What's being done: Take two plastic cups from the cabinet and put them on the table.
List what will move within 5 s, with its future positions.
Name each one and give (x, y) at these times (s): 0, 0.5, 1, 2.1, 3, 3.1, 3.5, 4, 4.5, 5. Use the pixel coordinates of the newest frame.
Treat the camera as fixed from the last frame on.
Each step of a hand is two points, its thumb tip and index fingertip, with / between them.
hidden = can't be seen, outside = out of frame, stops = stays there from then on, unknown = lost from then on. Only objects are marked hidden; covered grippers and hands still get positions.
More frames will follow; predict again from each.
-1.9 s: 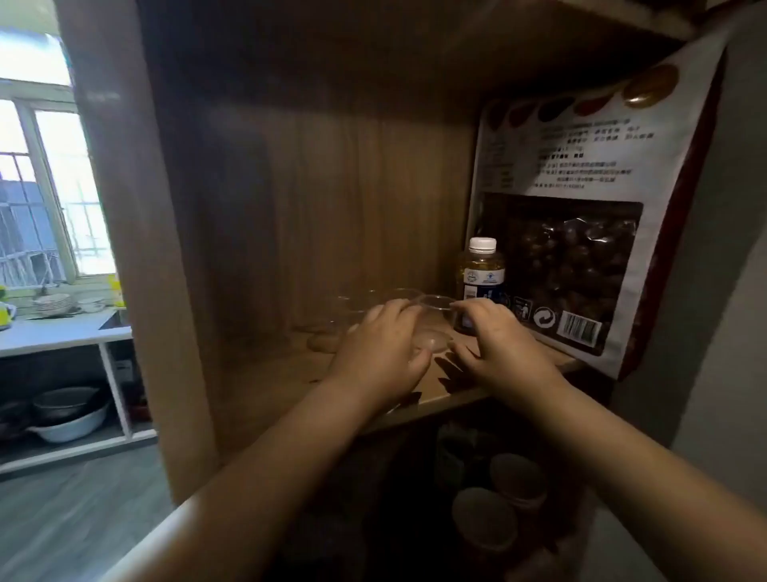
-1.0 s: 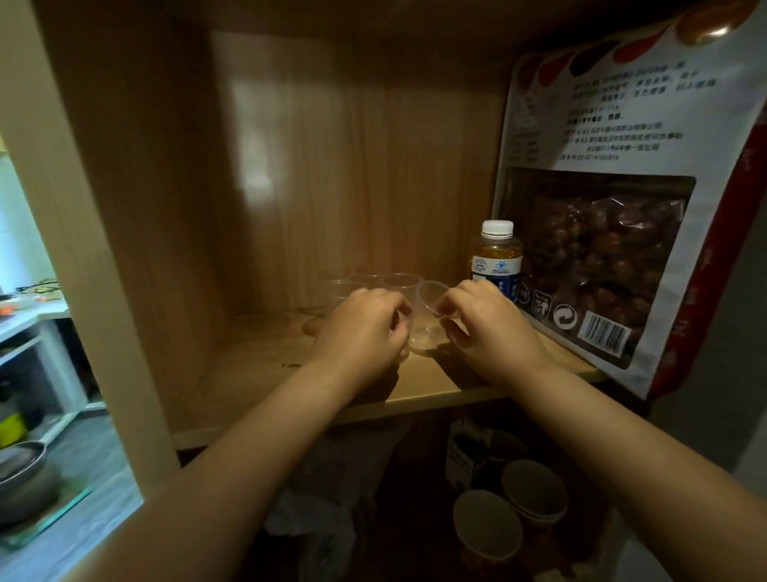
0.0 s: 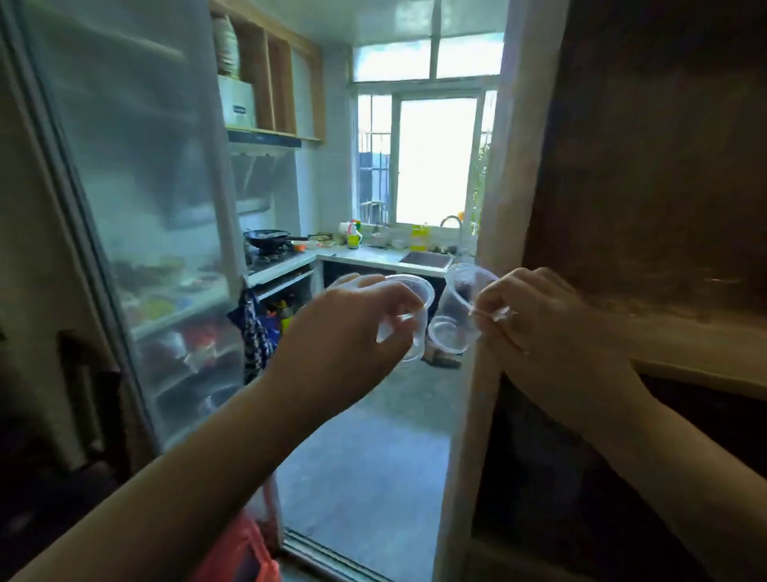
clear plastic cup: (407, 317) outside outside outside outside outside outside outside outside hidden
clear plastic cup: (459, 307) outside outside outside outside outside outside outside outside outside
left hand: (415, 317)/(427, 311) outside outside outside outside outside outside outside outside outside
right hand: (478, 312)/(481, 316) outside outside outside outside outside outside outside outside outside

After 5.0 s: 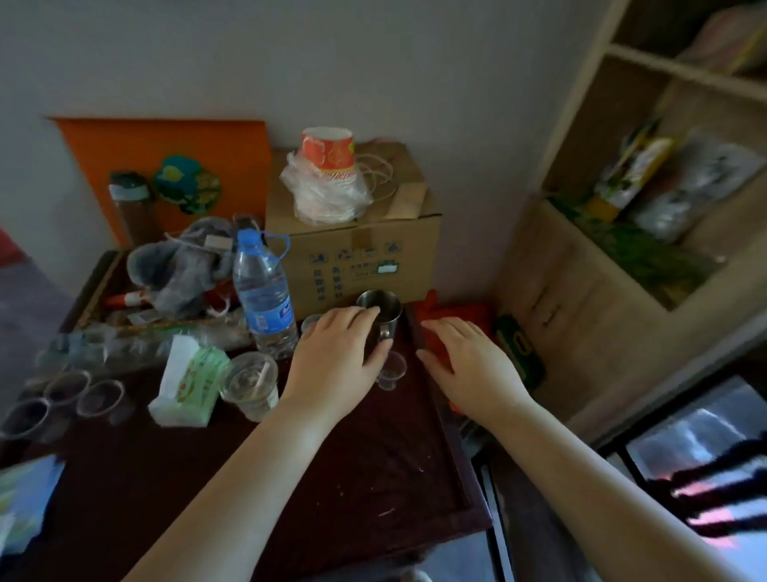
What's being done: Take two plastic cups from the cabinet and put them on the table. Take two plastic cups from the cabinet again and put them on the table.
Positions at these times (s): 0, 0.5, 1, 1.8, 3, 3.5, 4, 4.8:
left hand: (388, 338)/(375, 304) outside unknown
right hand: (418, 347)/(421, 316) outside unknown

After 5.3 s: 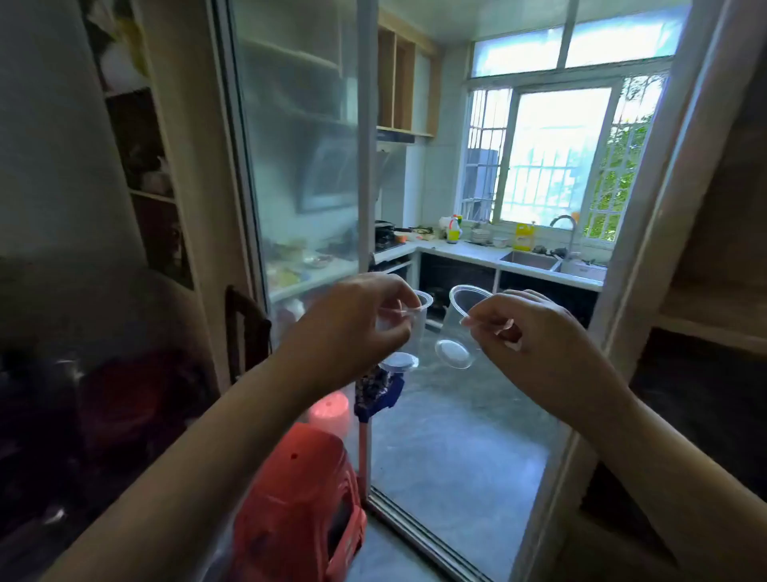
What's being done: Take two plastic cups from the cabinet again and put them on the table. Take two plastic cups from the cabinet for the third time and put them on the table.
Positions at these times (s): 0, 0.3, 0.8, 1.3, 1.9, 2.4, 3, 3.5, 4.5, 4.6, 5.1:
clear plastic cup: (405, 330) (132, 366) outside outside outside outside outside outside outside stops
clear plastic cup: (461, 325) (213, 351) outside (2, 343) outside outside outside outside outside stops
left hand: (407, 324)/(421, 313) (105, 362)/(113, 352) outside outside outside outside outside outside outside outside outside
right hand: (471, 328)/(468, 330) (208, 354)/(204, 345) outside outside outside outside outside outside outside outside outside

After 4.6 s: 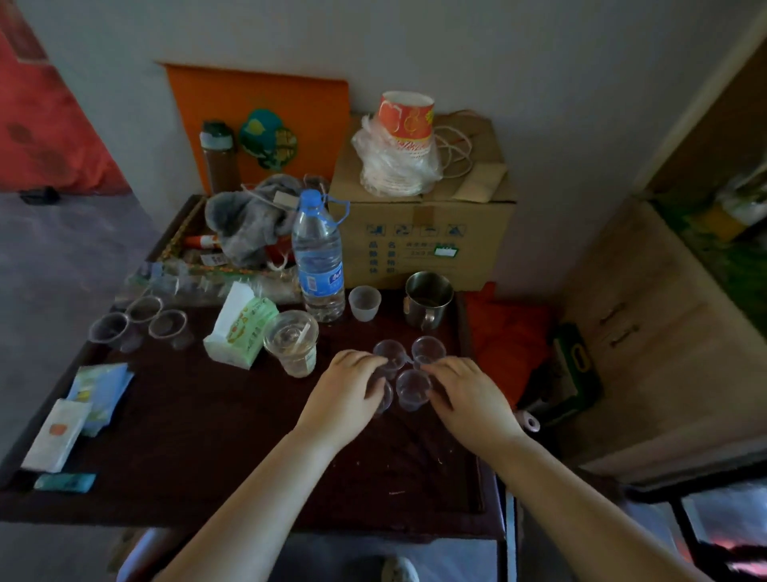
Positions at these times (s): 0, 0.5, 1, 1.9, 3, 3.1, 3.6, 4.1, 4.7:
left hand: (383, 375)/(388, 353) (472, 475)/(492, 403) unknown
right hand: (429, 386)/(420, 362) (570, 558)/(607, 487) unknown

